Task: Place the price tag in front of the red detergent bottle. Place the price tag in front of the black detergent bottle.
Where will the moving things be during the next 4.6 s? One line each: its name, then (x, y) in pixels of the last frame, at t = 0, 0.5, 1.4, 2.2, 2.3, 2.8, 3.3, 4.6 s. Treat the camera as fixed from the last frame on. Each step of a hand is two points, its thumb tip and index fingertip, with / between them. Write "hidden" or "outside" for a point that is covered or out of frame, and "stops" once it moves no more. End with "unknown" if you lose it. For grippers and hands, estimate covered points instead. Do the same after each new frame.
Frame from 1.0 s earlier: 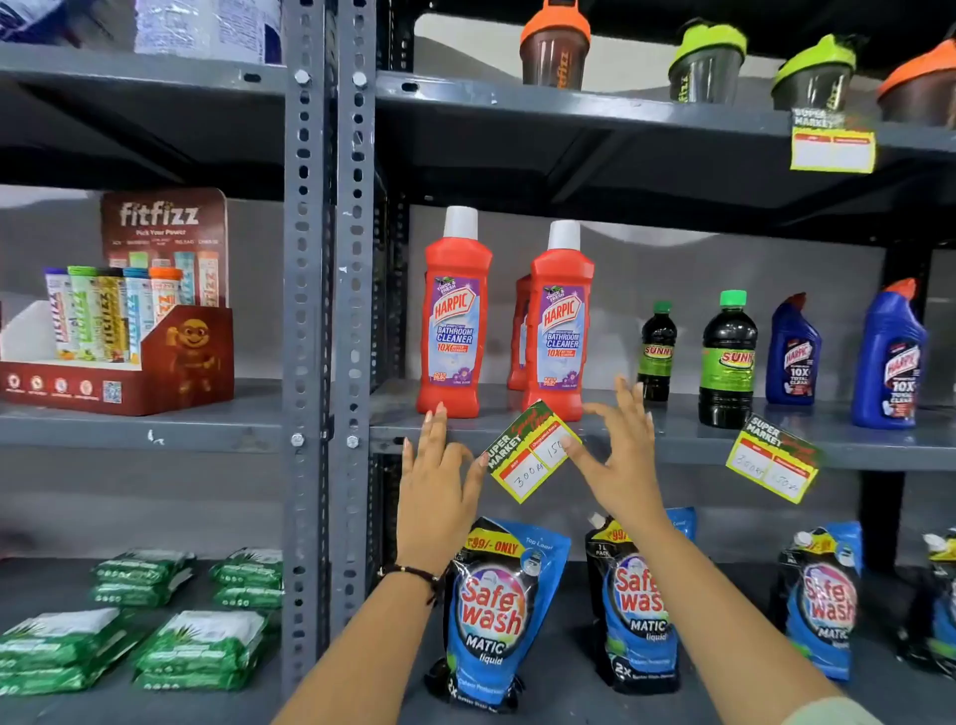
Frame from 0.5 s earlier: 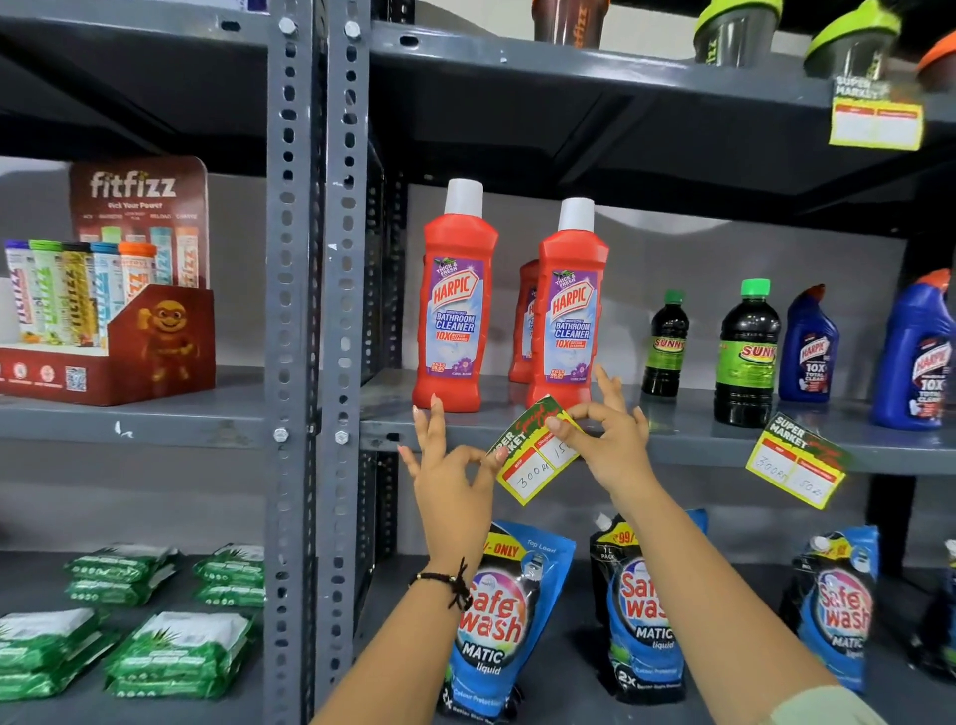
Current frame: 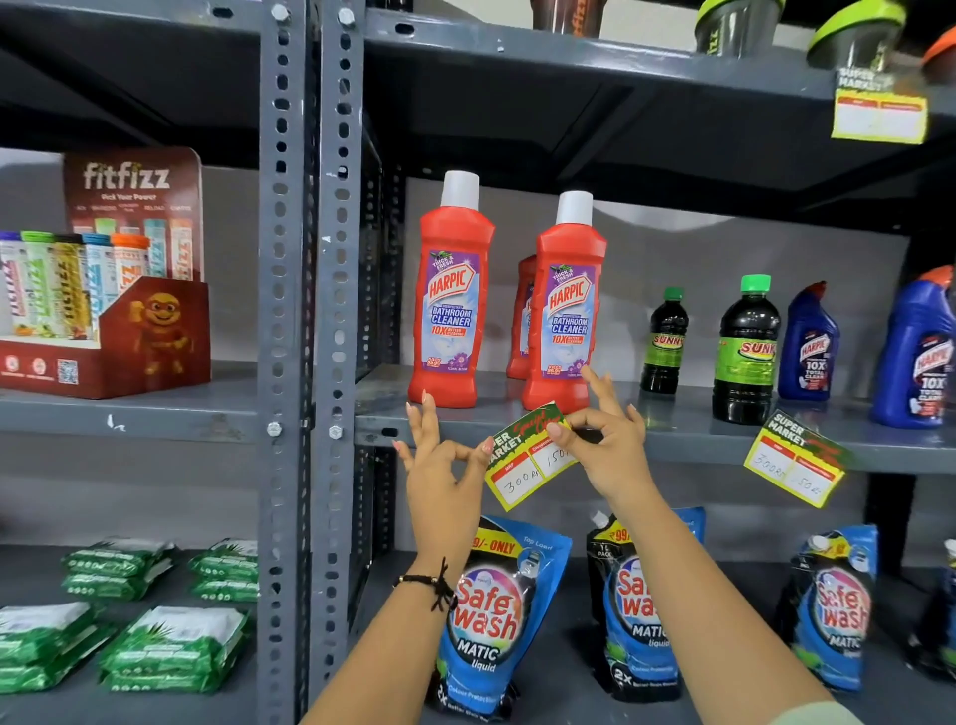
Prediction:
yellow and green price tag: (527, 456) (523, 479) (521, 465) stops
yellow and green price tag: (798, 459) (798, 459) (798, 459) (798, 459) (798, 459) (798, 459) (810, 464) (813, 485)
left hand: (487, 443)/(484, 470) (501, 448)/(486, 466) (494, 426)/(482, 451) (491, 429)/(476, 416) (488, 429)/(474, 412) (756, 414)/(738, 400) (797, 411)/(784, 419) (799, 444)/(782, 466)
right hand: (544, 426)/(556, 439) (541, 465)/(553, 484) (544, 452)/(558, 474) (542, 430)/(560, 475) (545, 435)/(566, 480) (854, 432)/(839, 446) (848, 450)/(849, 476) (831, 460)/(839, 482)

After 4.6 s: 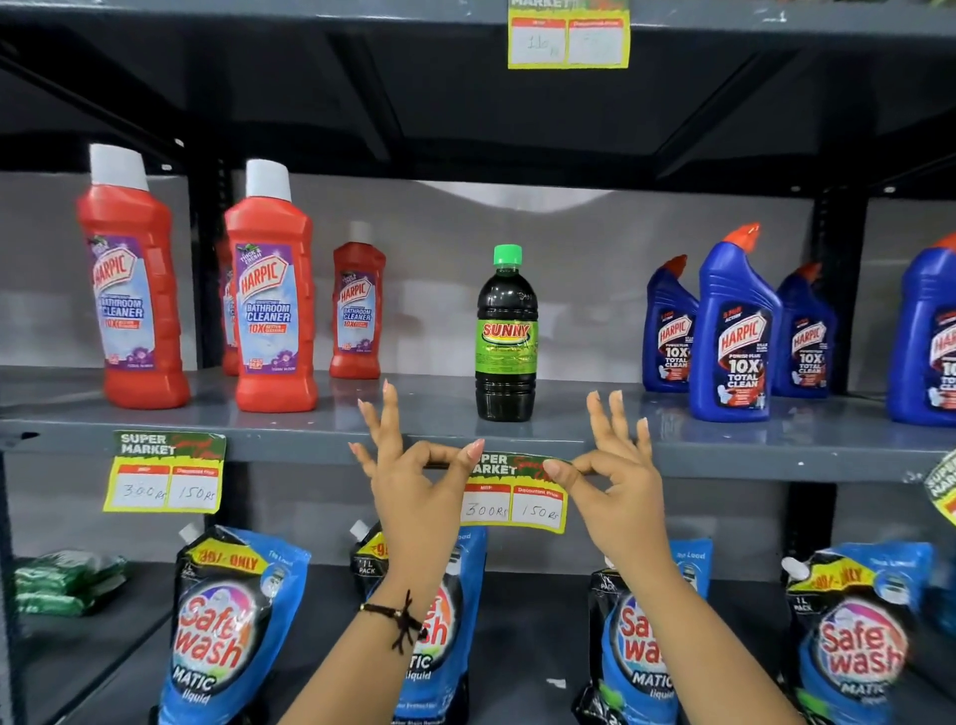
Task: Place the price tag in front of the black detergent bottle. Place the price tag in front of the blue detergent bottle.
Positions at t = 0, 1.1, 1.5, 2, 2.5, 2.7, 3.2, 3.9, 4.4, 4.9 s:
yellow and green price tag: (943, 487) (943, 487) (943, 487) outside outside outside outside (943, 490) stops
left hand: (484, 442)/(472, 469) (501, 434)/(480, 433) (563, 458)/(540, 434) outside/(944, 505) (947, 483)/(932, 488) (929, 480)/(936, 490) outside (922, 455)/(898, 473) (931, 448)/(881, 438) (912, 457)/(880, 447)
right hand: (536, 462)/(557, 488) (522, 442)/(549, 443) (730, 444)/(740, 428) outside outside outside outside outside outside outside

